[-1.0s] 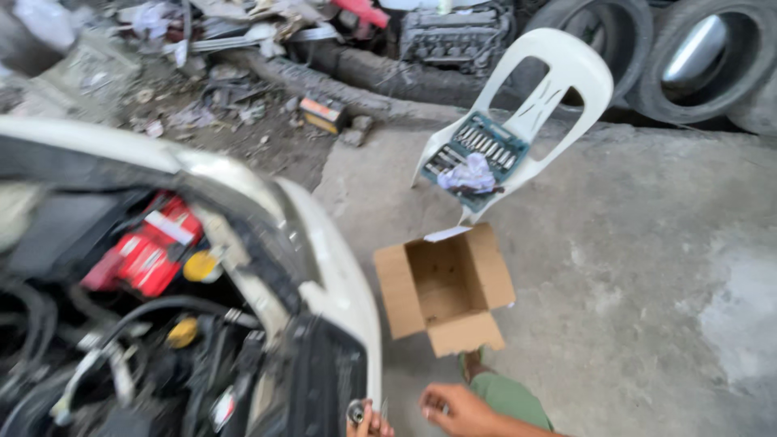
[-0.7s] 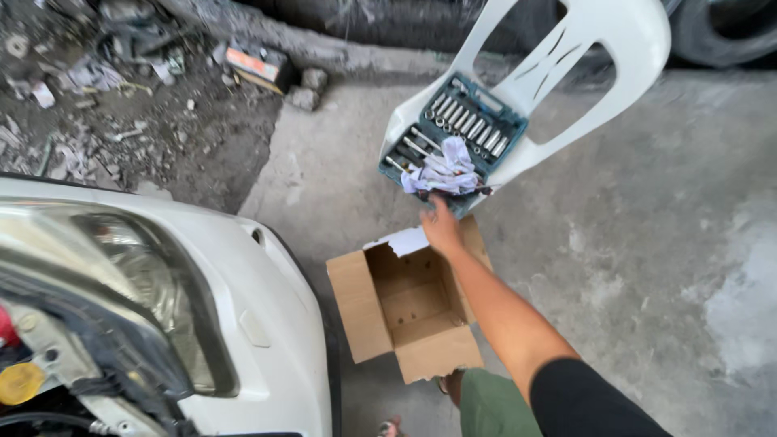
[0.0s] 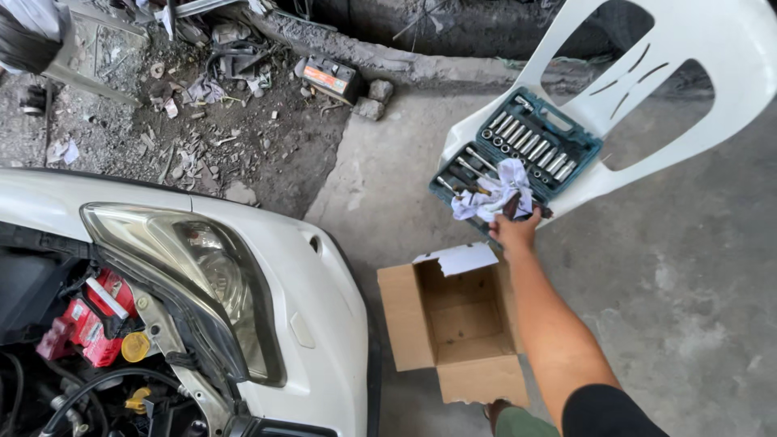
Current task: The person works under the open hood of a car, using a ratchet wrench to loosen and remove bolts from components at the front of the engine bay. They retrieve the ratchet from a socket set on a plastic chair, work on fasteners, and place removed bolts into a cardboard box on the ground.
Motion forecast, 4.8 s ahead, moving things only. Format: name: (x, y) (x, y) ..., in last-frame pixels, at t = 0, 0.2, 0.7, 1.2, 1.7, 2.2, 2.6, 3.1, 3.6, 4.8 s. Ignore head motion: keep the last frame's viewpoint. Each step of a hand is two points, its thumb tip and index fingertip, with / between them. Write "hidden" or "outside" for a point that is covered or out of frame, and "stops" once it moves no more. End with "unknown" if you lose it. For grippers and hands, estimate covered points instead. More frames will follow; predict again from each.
dark-handled screwdriver: (515, 208) (530, 212) (397, 322) outside outside outside outside outside outside outside
left hand: (385, 401)/(388, 414) (387, 391)/(391, 406) outside outside outside outside outside outside outside outside
right hand: (493, 212)/(517, 204) (535, 186)/(531, 193) (383, 301)/(383, 297) outside outside outside outside outside outside outside

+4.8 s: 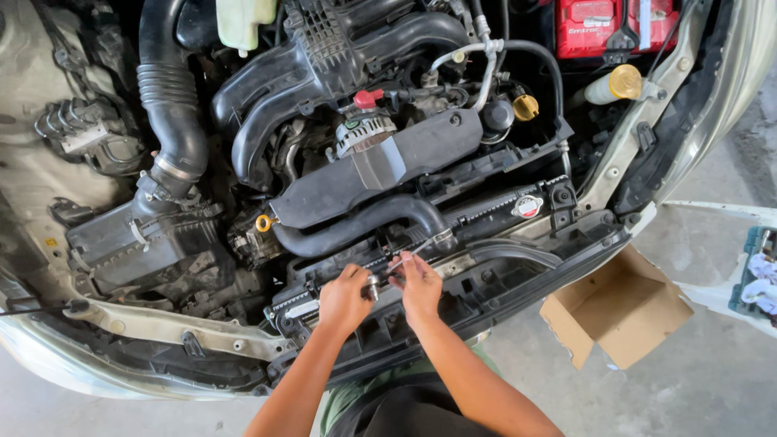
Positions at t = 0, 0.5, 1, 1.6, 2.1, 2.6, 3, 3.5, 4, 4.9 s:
chrome ratchet wrench: (330, 300) (329, 285) (318, 285) (321, 285) (324, 281) (329, 277) (331, 277) (331, 276) (317, 323) (338, 340)
dark-handled screwdriver: (393, 266) (391, 258) (387, 260) (388, 261) (390, 257) (389, 256) (391, 257) (391, 257) (380, 279) (394, 292)
left hand: (371, 291)/(370, 275) (368, 277)/(362, 267) (363, 277)/(358, 262) (365, 276)/(360, 264) (361, 281)/(360, 269) (363, 276)/(361, 267) (366, 276)/(362, 269) (366, 275)/(363, 268) (354, 314)/(350, 307) (378, 329)/(369, 324)
right hand: (406, 256)/(399, 255) (406, 254)/(399, 251) (402, 253)/(395, 252) (404, 253)/(397, 252) (433, 254)/(449, 251) (439, 240)/(451, 238) (441, 241)/(453, 240) (441, 240)/(451, 239) (421, 238)/(447, 216) (414, 215)/(429, 213)

